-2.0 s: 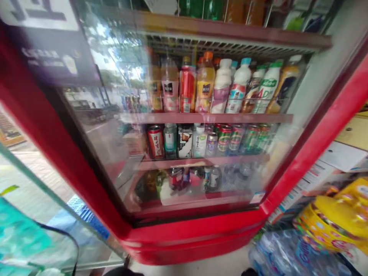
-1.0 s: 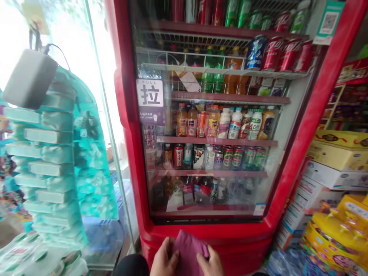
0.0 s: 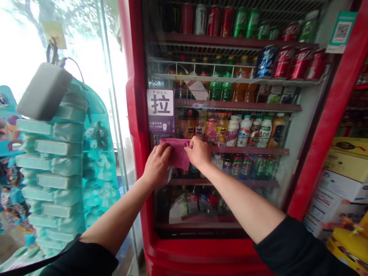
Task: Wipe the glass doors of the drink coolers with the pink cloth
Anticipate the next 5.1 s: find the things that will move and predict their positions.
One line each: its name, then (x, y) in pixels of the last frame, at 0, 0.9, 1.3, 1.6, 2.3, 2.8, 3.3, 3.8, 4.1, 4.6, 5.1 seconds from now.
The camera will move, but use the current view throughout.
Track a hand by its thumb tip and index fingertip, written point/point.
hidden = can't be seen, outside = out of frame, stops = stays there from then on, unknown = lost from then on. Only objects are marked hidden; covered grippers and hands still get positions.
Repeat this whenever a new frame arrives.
pink cloth: (177, 153) (167, 152) (170, 152) (166, 150) (170, 145) (195, 145) (221, 145) (248, 146) (264, 145) (288, 147) (295, 150)
left hand: (166, 155)/(171, 148) (163, 164)/(169, 149) (169, 167)/(173, 152) (163, 162)/(166, 145) (168, 162)/(170, 143) (194, 162)/(194, 142) (220, 161)/(223, 142) (247, 162)/(249, 143) (264, 162)/(266, 143) (287, 163)/(292, 144) (289, 165)/(296, 147)
right hand: (185, 147)/(189, 146) (169, 158)/(166, 154) (178, 161)/(170, 148) (171, 161)/(165, 147) (167, 162)/(167, 143) (191, 161)/(192, 142) (218, 161)/(220, 142) (241, 162)/(245, 142) (256, 161)/(261, 142) (280, 161)/(285, 142) (284, 164)/(292, 147)

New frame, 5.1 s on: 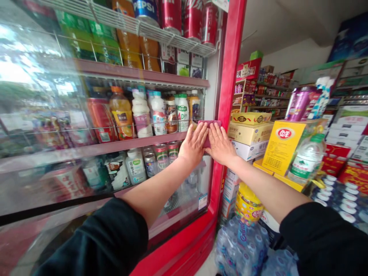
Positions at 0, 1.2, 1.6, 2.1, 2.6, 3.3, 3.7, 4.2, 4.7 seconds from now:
pink cloth: (208, 131) (155, 152) (105, 166) (36, 181) (30, 190) outside (56, 197) (125, 177) (174, 162)
left hand: (205, 149)/(208, 128) (152, 175)/(152, 150) (95, 195)/(90, 164) (26, 240)/(41, 204) outside outside outside (81, 238)/(54, 213) (132, 225)/(121, 198)
right hand: (203, 147)/(207, 128) (157, 173)/(156, 149) (124, 181)/(107, 158) (56, 197)/(29, 176) (23, 216)/outside outside (29, 235)/(3, 204) (108, 202)/(100, 175) (160, 179)/(160, 157)

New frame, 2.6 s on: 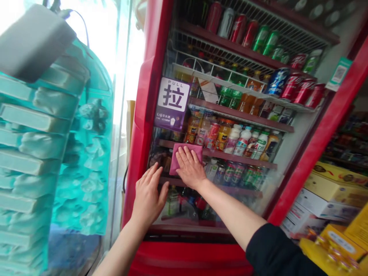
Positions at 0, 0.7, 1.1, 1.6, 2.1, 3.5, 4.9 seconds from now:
pink cloth: (185, 159) (162, 162) (188, 168) (216, 174) (245, 179) (240, 187) (159, 174)
left hand: (166, 182)/(163, 169) (153, 196)/(146, 177) (177, 195)/(169, 177) (202, 196)/(197, 176) (219, 207)/(219, 185) (203, 209)/(201, 188) (152, 220)/(146, 195)
right hand: (176, 170)/(175, 153) (150, 174)/(149, 155) (176, 181)/(177, 161) (205, 184)/(206, 166) (232, 186)/(237, 170) (226, 192)/(243, 182) (143, 187)/(143, 171)

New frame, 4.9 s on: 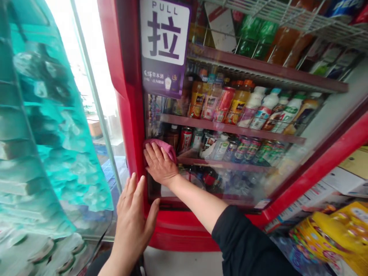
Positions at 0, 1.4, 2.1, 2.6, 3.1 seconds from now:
pink cloth: (161, 153) (235, 169) (283, 175) (268, 190) (267, 182)
left hand: (156, 199)/(144, 176) (213, 194)/(212, 171) (223, 193)/(220, 169) (215, 195)/(211, 171) (225, 197)/(220, 173)
right hand: (145, 166)/(143, 150) (223, 178)/(222, 163) (270, 175)/(292, 171) (266, 185)/(276, 190) (254, 182)/(274, 178)

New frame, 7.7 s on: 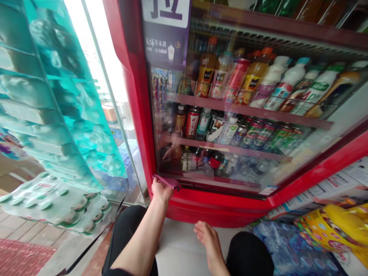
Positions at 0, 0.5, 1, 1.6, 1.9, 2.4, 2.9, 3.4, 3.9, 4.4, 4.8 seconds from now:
pink cloth: (166, 182) (168, 162) (174, 153) (178, 169) (170, 127) (196, 166) (182, 127) (210, 159) (171, 122) (209, 110) (209, 106)
left hand: (160, 171)/(168, 167) (181, 155)/(162, 158) (187, 161)/(184, 152) (188, 177)/(190, 170) (186, 141)/(180, 127) (198, 175)/(207, 170) (191, 142)/(194, 127) (211, 169)/(222, 163) (180, 136)/(180, 120) (216, 125)/(224, 107) (201, 123)/(212, 107)

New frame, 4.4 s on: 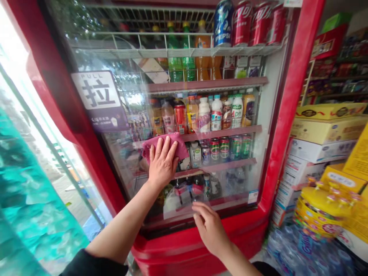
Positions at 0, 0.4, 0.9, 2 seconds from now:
pink cloth: (164, 149) (162, 147) (151, 124) (172, 97)
left hand: (176, 159)/(176, 143) (161, 162)/(164, 147) (150, 144)/(148, 125) (174, 120)/(172, 97)
right hand: (197, 215)/(190, 210) (169, 161)/(162, 148) (158, 139)/(149, 123) (176, 117)/(171, 96)

